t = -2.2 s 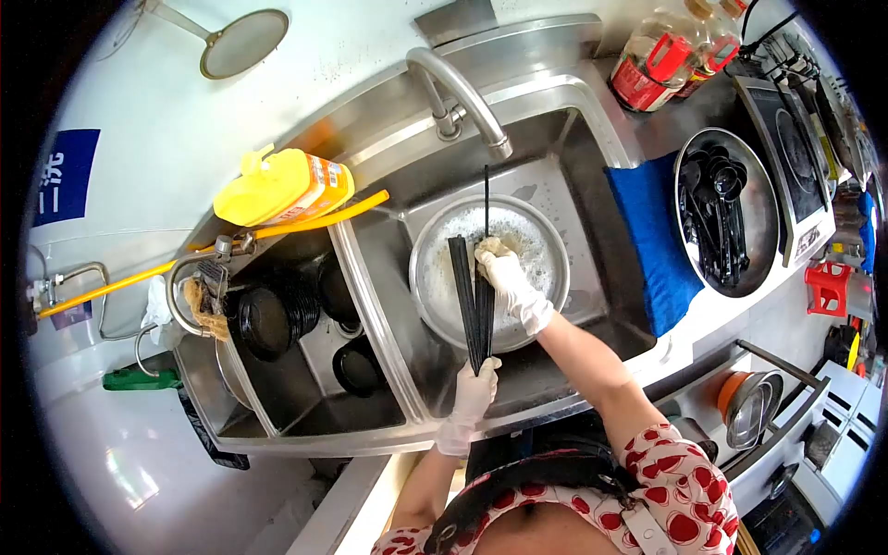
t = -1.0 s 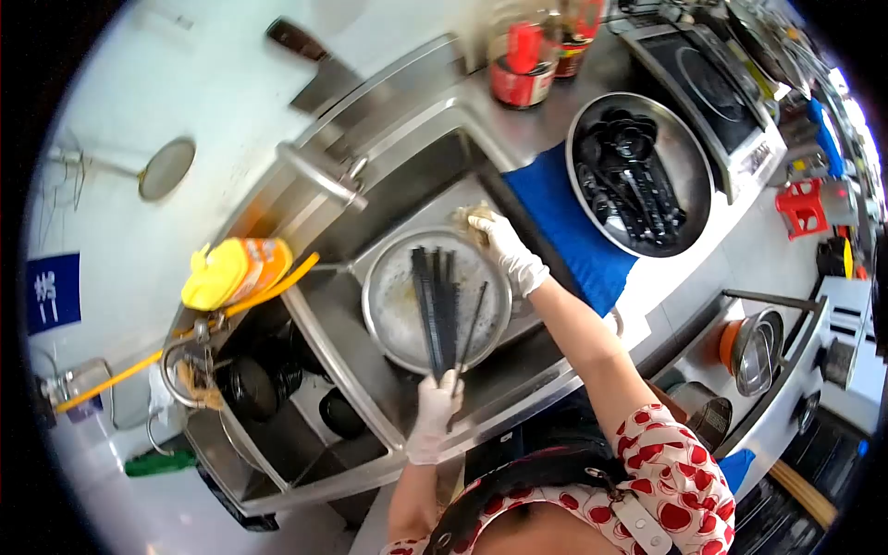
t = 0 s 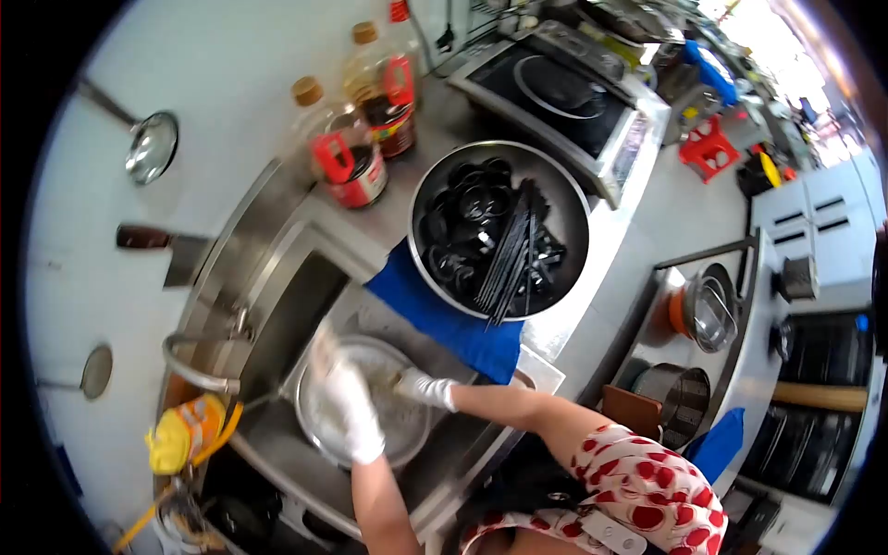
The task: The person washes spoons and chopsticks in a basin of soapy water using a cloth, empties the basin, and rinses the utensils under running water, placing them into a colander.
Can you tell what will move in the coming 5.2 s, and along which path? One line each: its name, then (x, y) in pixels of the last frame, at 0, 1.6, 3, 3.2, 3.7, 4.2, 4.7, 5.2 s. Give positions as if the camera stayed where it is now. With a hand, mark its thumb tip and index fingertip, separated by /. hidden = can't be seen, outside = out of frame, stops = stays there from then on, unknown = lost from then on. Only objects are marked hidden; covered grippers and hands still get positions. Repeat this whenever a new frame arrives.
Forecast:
bundle of black chopsticks: hidden (357, 399) (362, 425) (349, 419) (337, 449) (357, 443) (331, 426) (350, 421)
beige dishcloth: (393, 380) (322, 370) (317, 397) (317, 397) (361, 387) (334, 400) (330, 414) (351, 423)
left hand: (330, 343)/(330, 325) (328, 400)/(334, 391) (382, 442)/(384, 439) (384, 451)/(385, 449) (361, 467)/(363, 456) (381, 463)/(383, 457) (372, 456)/(369, 450) (355, 439)/(365, 445)
right hand: (390, 388)/(384, 382) (330, 371)/(331, 361) (346, 402)/(347, 390) (330, 394)/(321, 364) (354, 389)/(350, 384) (325, 404)/(335, 400) (311, 432)/(313, 427) (358, 436)/(350, 433)

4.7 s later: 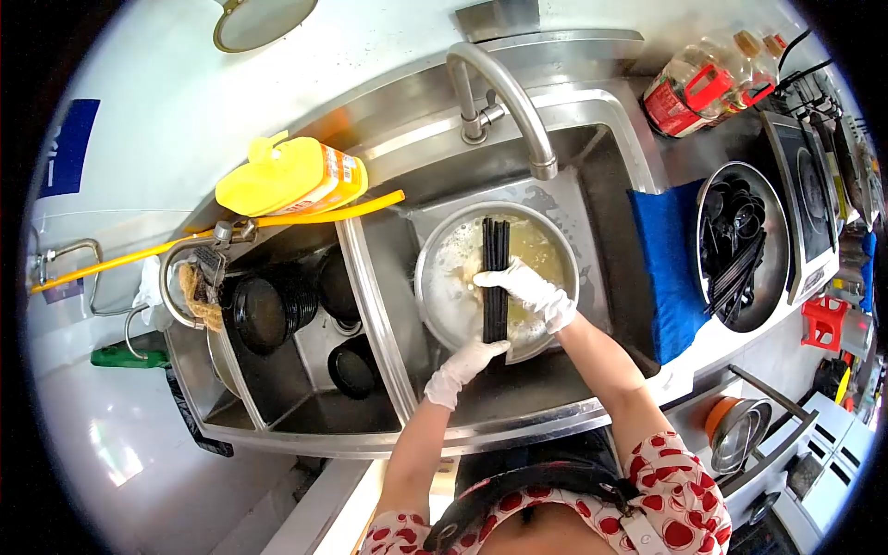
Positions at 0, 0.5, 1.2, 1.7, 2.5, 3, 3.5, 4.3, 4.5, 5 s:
bundle of black chopsticks: (495, 287) (493, 292) (494, 302) (491, 310) (499, 300) (487, 311) (494, 321) (484, 282) (485, 286) (494, 302)
beige dishcloth: (511, 275) (488, 296) (533, 259) (487, 254) (512, 263) (513, 267) (501, 254) (518, 288) (532, 270) (480, 254)
left hand: (510, 345)/(504, 336) (487, 314)/(491, 326) (488, 330)/(491, 336) (495, 348)/(503, 353) (501, 349)/(511, 357) (489, 330)/(492, 343) (489, 359)/(497, 371) (502, 281)/(499, 277) (499, 283)/(497, 282) (506, 285)/(496, 273)
right hand: (479, 279)/(476, 275) (488, 312)/(481, 304) (534, 262)/(527, 250) (485, 266)/(476, 251) (497, 258)/(488, 264) (508, 271)/(505, 266) (499, 271)/(494, 264) (504, 294)/(500, 275) (523, 273)/(520, 266) (471, 258)/(473, 252)

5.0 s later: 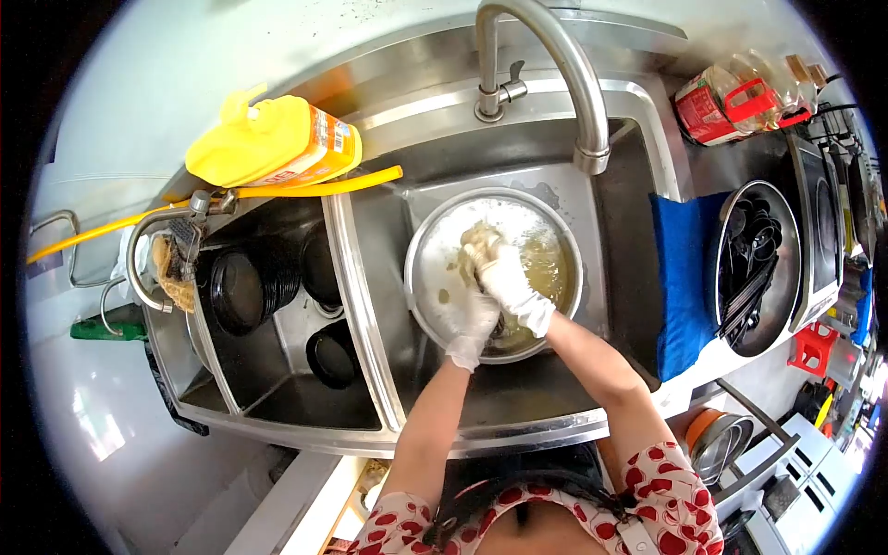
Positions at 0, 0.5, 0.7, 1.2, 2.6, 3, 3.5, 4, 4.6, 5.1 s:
bundle of black chopsticks: (491, 298) (488, 265) (493, 262) (498, 273) (459, 267) (713, 290) (745, 302) (753, 295) stops
beige dishcloth: (479, 243) (598, 276) (598, 276) (598, 276) (598, 276) (598, 276) (598, 276) (598, 276) (577, 247) (532, 265)
left hand: (507, 282)/(496, 267) (444, 250)/(450, 234) (457, 223)/(470, 220) (467, 234)/(466, 227) (508, 277)/(487, 258) (625, 266)/(626, 240) (515, 299)/(503, 286) (435, 321)/(413, 320) (434, 325)/(423, 323) (435, 341)/(419, 338)
right hand: (472, 249)/(475, 242) (535, 236)/(543, 222) (496, 215)/(488, 216) (460, 238)/(474, 217) (491, 335)/(490, 305) (781, 327)/(796, 312) (785, 306)/(793, 275) (608, 268)/(608, 251) (575, 243)/(586, 230) (565, 224)/(572, 230)

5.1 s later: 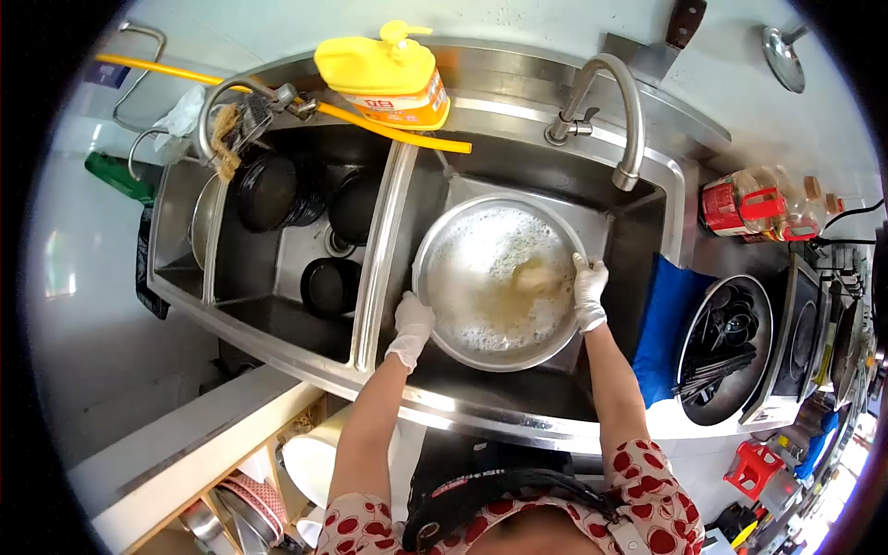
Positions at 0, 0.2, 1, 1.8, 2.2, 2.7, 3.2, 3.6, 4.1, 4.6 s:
beige dishcloth: (536, 277) (552, 288) (298, 312) (228, 261) (449, 236) (497, 256) (577, 228) (562, 246) (568, 329) hidden
shallow steel wash basin: (499, 282) (514, 290) (290, 299) (211, 295) (199, 300) (190, 304) stops
left hand: (427, 307)/(413, 300) (416, 323)/(404, 314) (205, 351)/(205, 345) (164, 327)/(167, 324) (158, 320)/(149, 320) (507, 238)/(516, 248) (580, 211)/(593, 219) (597, 234)/(586, 244) (569, 255)/(556, 246) (691, 346)/(683, 349)
right hand: (577, 253)/(580, 261) (606, 261)/(608, 270) (326, 258)/(330, 262) (211, 263)/(217, 262) (418, 232)/(429, 225) (599, 147)/(594, 138) (591, 239)/(578, 231) (555, 223)/(546, 227) (577, 330)/(577, 327) (707, 413)/(699, 414)

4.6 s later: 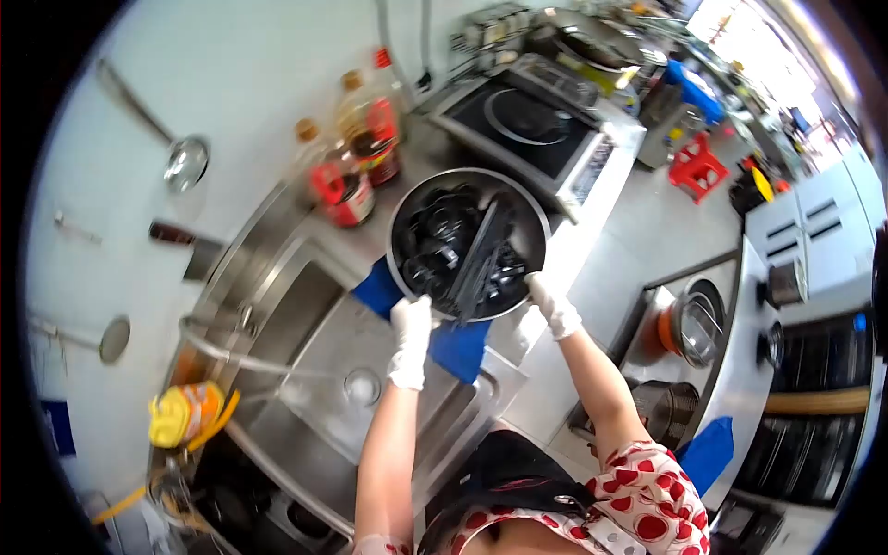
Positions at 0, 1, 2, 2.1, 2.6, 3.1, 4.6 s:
bundle of black chopsticks: (480, 258) (342, 397) (330, 392) (325, 391) (327, 390) (344, 388) (314, 407)
steel bowl of black spoons: (468, 244) (335, 385) (318, 378) (322, 374) (323, 373) (344, 375) (334, 385)
left hand: (427, 293)/(430, 300) (343, 444)/(342, 441) (323, 440)/(321, 429) (324, 436)/(322, 426) (325, 435)/(321, 420) (347, 438)/(341, 419) (336, 447)/(331, 438)
right hand: (526, 276)/(526, 284) (388, 385)/(390, 387) (325, 372)/(323, 373) (321, 370)/(316, 369) (323, 363)/(316, 362) (342, 367)/(337, 367) (339, 425)/(296, 389)

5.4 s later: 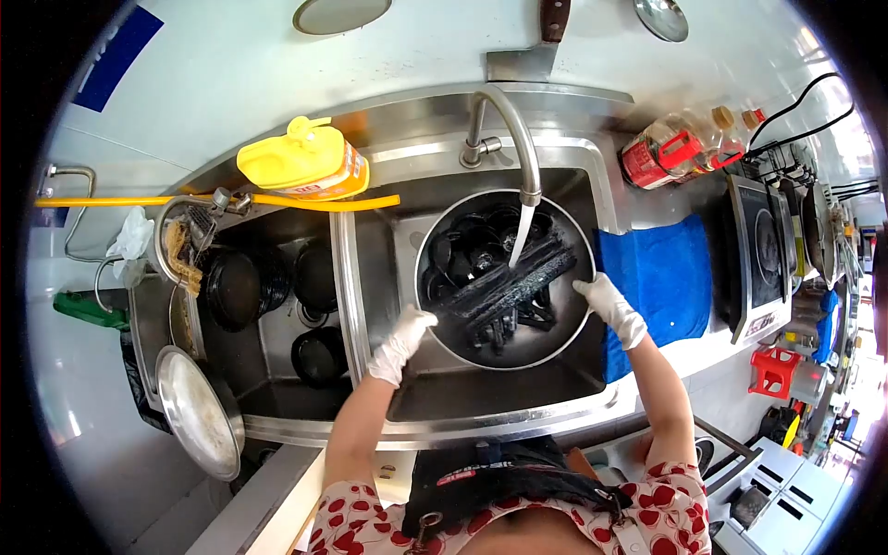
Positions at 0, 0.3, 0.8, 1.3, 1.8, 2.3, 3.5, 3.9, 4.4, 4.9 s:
bundle of black chopsticks: (505, 287) (498, 284) (533, 276) (488, 268) (535, 275) (534, 278) (517, 309) (480, 290) (523, 273) (531, 326)
steel bowl of black spoons: (505, 279) (500, 273) (523, 284) (481, 267) (523, 287) (518, 293) (501, 320) (466, 297) (504, 283) (521, 331)
left hand: (433, 318)/(434, 318) (402, 276)/(368, 236) (532, 316)/(497, 250) (493, 295)/(449, 237) (539, 313)/(491, 258) (529, 316)/(491, 258) (502, 345)/(485, 283) (469, 321)/(445, 260) (511, 306)/(477, 245) (530, 356)/(508, 301)
right hand: (574, 282)/(571, 282) (570, 299)/(569, 301) (598, 299)/(589, 292) (561, 277)/(553, 269) (592, 287)/(595, 283) (594, 308)/(590, 302) (576, 342)/(575, 347) (540, 321)/(537, 322) (573, 304)/(572, 305) (580, 347)/(583, 349)

